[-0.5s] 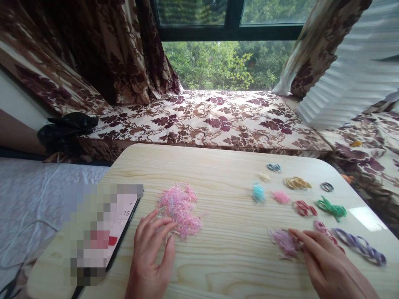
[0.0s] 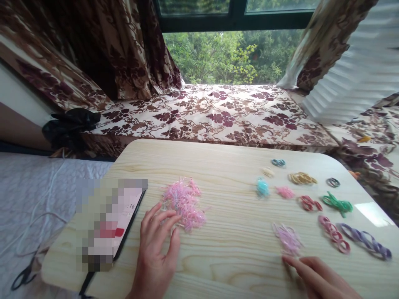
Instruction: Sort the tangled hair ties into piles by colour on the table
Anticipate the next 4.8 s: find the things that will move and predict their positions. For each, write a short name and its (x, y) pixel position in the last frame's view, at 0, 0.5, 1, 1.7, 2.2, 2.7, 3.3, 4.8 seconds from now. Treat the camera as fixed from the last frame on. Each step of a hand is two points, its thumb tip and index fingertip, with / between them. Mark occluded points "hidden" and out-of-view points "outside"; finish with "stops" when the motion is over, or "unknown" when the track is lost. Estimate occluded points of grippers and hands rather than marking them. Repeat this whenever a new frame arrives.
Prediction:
small translucent lilac hair tie: hidden hidden (207, 208) (216, 215) (257, 218) (308, 232) (304, 232) hidden

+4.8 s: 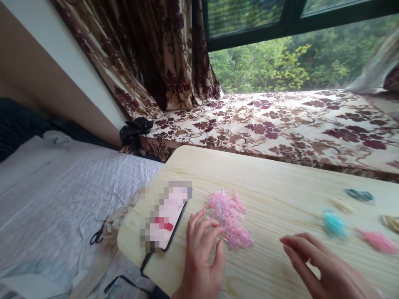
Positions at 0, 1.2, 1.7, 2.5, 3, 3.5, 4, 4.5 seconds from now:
small pale pink hair tie: hidden (251, 245) (256, 243) (264, 240) (264, 238) (259, 240) stops
left hand: (213, 240)/(226, 232) (210, 238)/(213, 216) (211, 240)/(215, 219) (212, 239)/(218, 222) (212, 239)/(218, 222) (211, 239)/(220, 225) (212, 239)/(221, 227) (212, 238)/(222, 228)
right hand: (277, 245)/(273, 242) (255, 249)/(252, 244) unknown

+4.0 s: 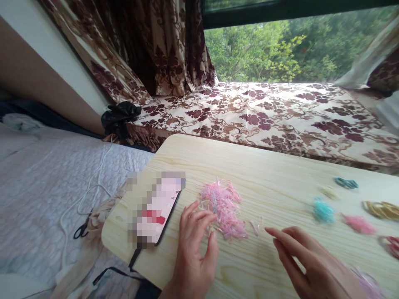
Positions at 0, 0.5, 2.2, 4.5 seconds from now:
small pale purple hair tie: (258, 228) hidden outside hidden
right hand: (271, 245)/(261, 230) (274, 244)/(262, 231) outside unknown

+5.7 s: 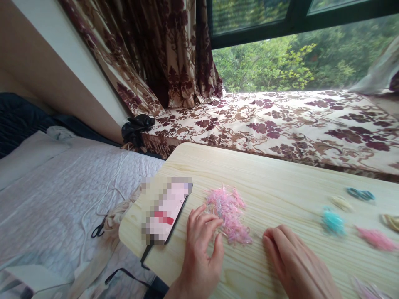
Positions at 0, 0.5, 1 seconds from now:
left hand: (214, 233)/(224, 223) (213, 233)/(224, 221) (214, 235)/(228, 230)

